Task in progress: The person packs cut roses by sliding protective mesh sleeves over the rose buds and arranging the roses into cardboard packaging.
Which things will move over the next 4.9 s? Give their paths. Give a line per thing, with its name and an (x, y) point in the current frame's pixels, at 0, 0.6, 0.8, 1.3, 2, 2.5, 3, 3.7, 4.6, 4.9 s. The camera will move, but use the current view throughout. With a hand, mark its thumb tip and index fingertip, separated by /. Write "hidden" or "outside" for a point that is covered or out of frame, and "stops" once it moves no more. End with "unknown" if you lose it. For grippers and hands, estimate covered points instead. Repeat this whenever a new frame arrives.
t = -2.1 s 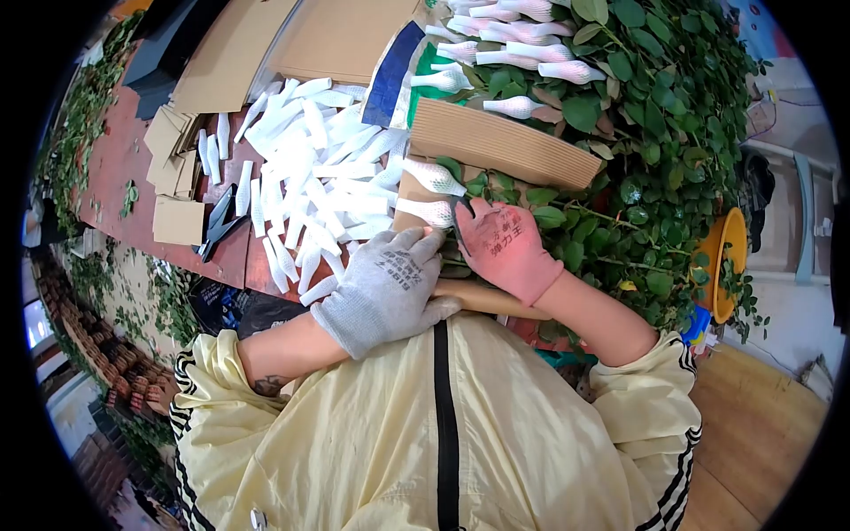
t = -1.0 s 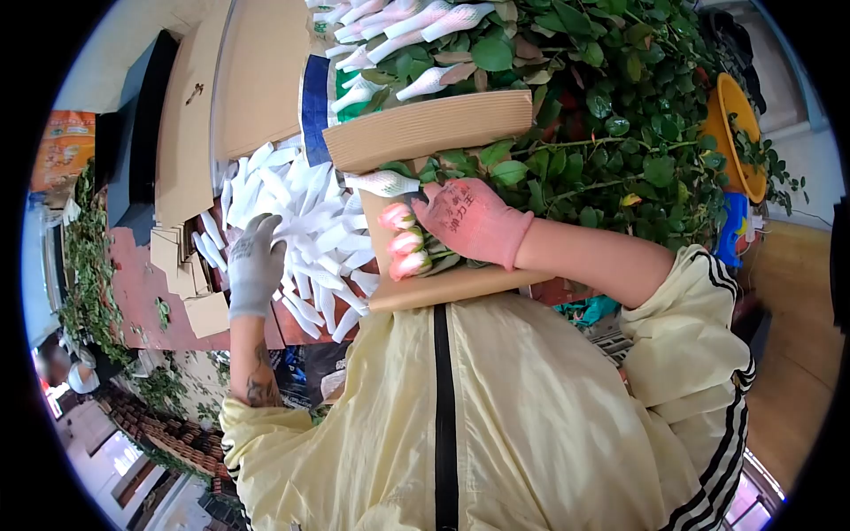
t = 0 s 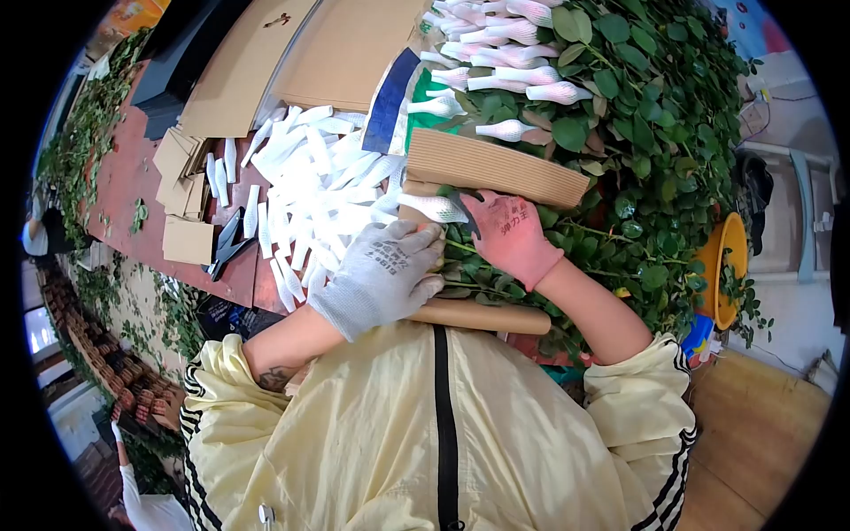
left hand: (435, 283)/(439, 240) (423, 254)/(426, 221) (411, 219)/(410, 206) (326, 194)/(330, 170) (430, 277)/(430, 259) (444, 217)/(427, 215) (367, 211)/(371, 194) (435, 247)/(443, 207) (441, 257)/(447, 214) (442, 257)/(447, 213)
right hand: (476, 230)/(465, 203) (483, 226)/(467, 206) (480, 227)/(464, 207) (482, 230)/(472, 211) (479, 230)/(460, 203) (482, 230)/(462, 207) (480, 230)/(466, 202) (478, 230)/(468, 214) (711, 62)/(699, 44) unknown

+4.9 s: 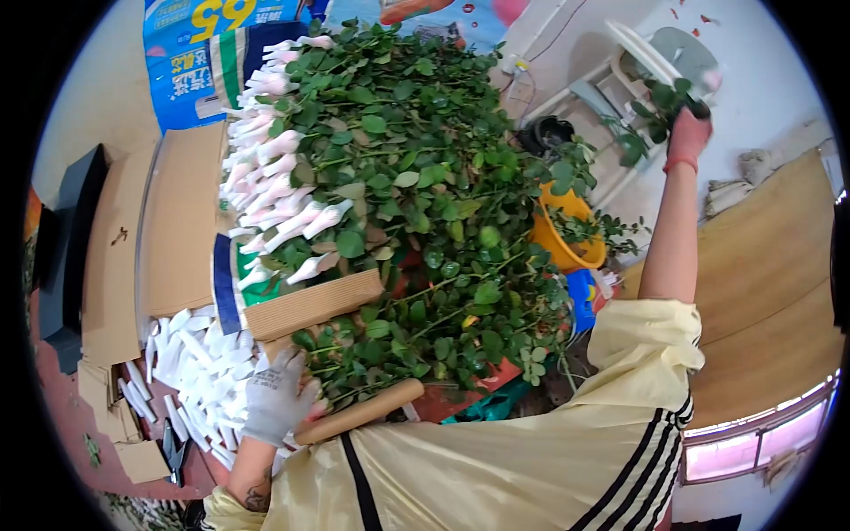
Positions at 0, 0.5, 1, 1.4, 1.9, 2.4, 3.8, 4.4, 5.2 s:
white mesh sleeve: (711, 81) (298, 356) (286, 342) (283, 342) (283, 343) (279, 343) hidden hidden hidden
pink rose with leafy stem: (684, 98) (307, 351) (290, 342) (288, 341) (288, 342) (293, 339) (278, 344) (283, 342) (277, 337)
left hand: (313, 385)/(299, 353) (320, 403)/(297, 372) (320, 403)/(302, 368) (311, 390)/(300, 361) (270, 350)/(267, 359) (264, 342)/(265, 358) (306, 384)/(290, 355) (303, 384)/(297, 360) (275, 371)/(290, 344)
right hand: (683, 104)/(689, 98) (360, 344)/(348, 336) (337, 339)/(315, 335) (335, 339)/(317, 334) (334, 340)/(311, 332) (343, 327)/(319, 320) (315, 341)/(304, 331) (323, 340)/(310, 328) (332, 363)/(327, 346)

